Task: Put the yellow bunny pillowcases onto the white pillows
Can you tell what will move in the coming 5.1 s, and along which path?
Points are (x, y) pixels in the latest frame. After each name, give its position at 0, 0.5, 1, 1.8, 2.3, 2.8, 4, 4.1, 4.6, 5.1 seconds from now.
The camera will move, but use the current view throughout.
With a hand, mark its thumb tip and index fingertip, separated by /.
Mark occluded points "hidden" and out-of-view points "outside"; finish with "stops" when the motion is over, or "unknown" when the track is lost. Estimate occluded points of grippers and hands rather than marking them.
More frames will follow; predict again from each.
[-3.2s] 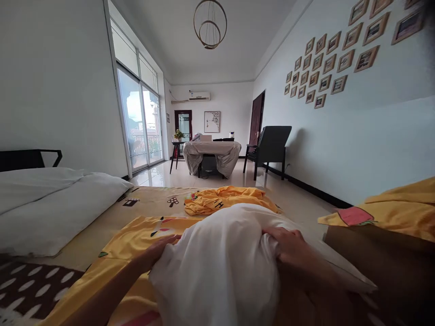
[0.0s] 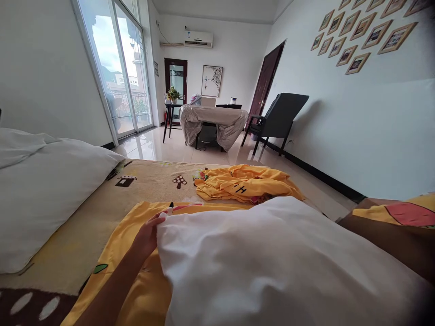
white pillow: (272, 267) (279, 269) (293, 294) (298, 268) (316, 274) (322, 275) (302, 263) (298, 264) (305, 267) (320, 272)
left hand: (166, 219)/(168, 211) (166, 220)/(165, 218) (173, 222)/(170, 216) (196, 255)/(190, 237) (189, 279)/(170, 297) (196, 264)/(185, 276) (168, 266)/(172, 272) (168, 263)/(170, 269) (182, 263)/(178, 268) unknown

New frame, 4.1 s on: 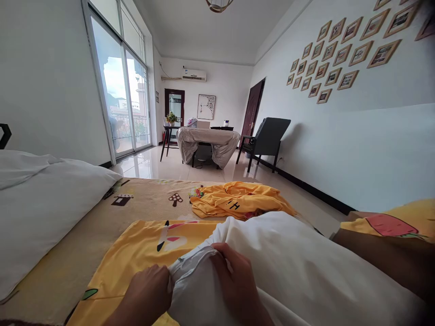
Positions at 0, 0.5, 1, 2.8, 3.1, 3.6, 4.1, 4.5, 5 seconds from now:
white pillow: (282, 272) (287, 273) (295, 274) (285, 276) stops
left hand: (162, 283)/(164, 290) (177, 281)/(172, 287) unknown
right hand: (212, 253)/(207, 258) (218, 249)/(211, 254) (244, 226)/(236, 230) (224, 238)/(218, 244) (224, 236)/(217, 241) (225, 236)/(218, 241) (225, 236)/(218, 241) (232, 231)/(223, 234) (233, 229)/(225, 231)

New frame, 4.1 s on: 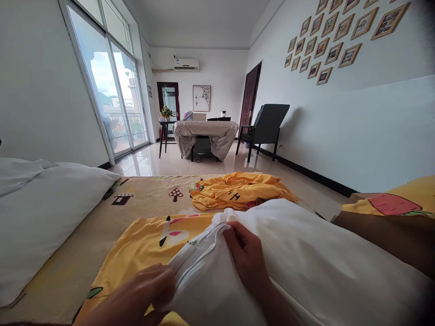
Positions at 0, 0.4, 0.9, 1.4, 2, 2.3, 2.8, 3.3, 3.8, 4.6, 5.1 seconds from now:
white pillow: (285, 263) (289, 263) (289, 264) (291, 262) (297, 265) (305, 283) (282, 306) (273, 303) (275, 307) (293, 300) hidden
left hand: (168, 301)/(163, 308) (180, 284)/(176, 301) unknown
right hand: (224, 228)/(217, 233) (230, 223)/(222, 226) (232, 221)/(224, 224) (233, 221)/(226, 223) (240, 221)/(233, 226) (234, 226)/(231, 232) (186, 263)/(188, 267) (221, 320)/(204, 247) (256, 280)/(216, 229) (240, 236)/(242, 242) unknown

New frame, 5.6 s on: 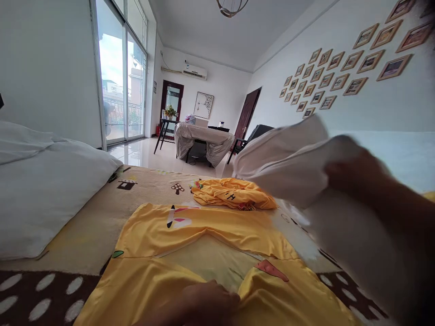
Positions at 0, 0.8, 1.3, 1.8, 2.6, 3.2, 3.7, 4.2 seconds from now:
white pillow: hidden (271, 248) hidden hidden (266, 254) (267, 258) (277, 261) (277, 259)
yellow bunny pillowcase: (204, 267) (204, 267) (205, 265) (203, 264) (168, 272) (165, 273) (169, 279) (181, 283)
left hand: (231, 321)/(236, 314) (175, 217)/(174, 224) (183, 245)/(189, 241) (188, 241)/(190, 247) (188, 239)/(192, 231) (182, 231)/(188, 232) (190, 231)/(192, 234) (193, 238)/(199, 238)

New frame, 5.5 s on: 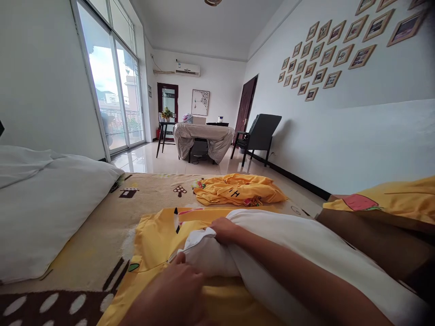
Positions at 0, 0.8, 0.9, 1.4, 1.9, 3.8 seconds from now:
white pillow: (292, 263) (292, 260) (290, 259) (287, 256) (281, 261) (283, 261)
yellow bunny pillowcase: (184, 276) (178, 270) (178, 269) (181, 280) (184, 291) (183, 245)
left hand: (206, 308)/(197, 305) (209, 294)/(213, 293) (198, 294)/(197, 285) unknown
right hand: (212, 236)/(211, 236) (209, 250)/(203, 237) (213, 254)/(201, 237) (201, 301)/(192, 300) (210, 247)/(200, 238) (214, 208)/(208, 205)

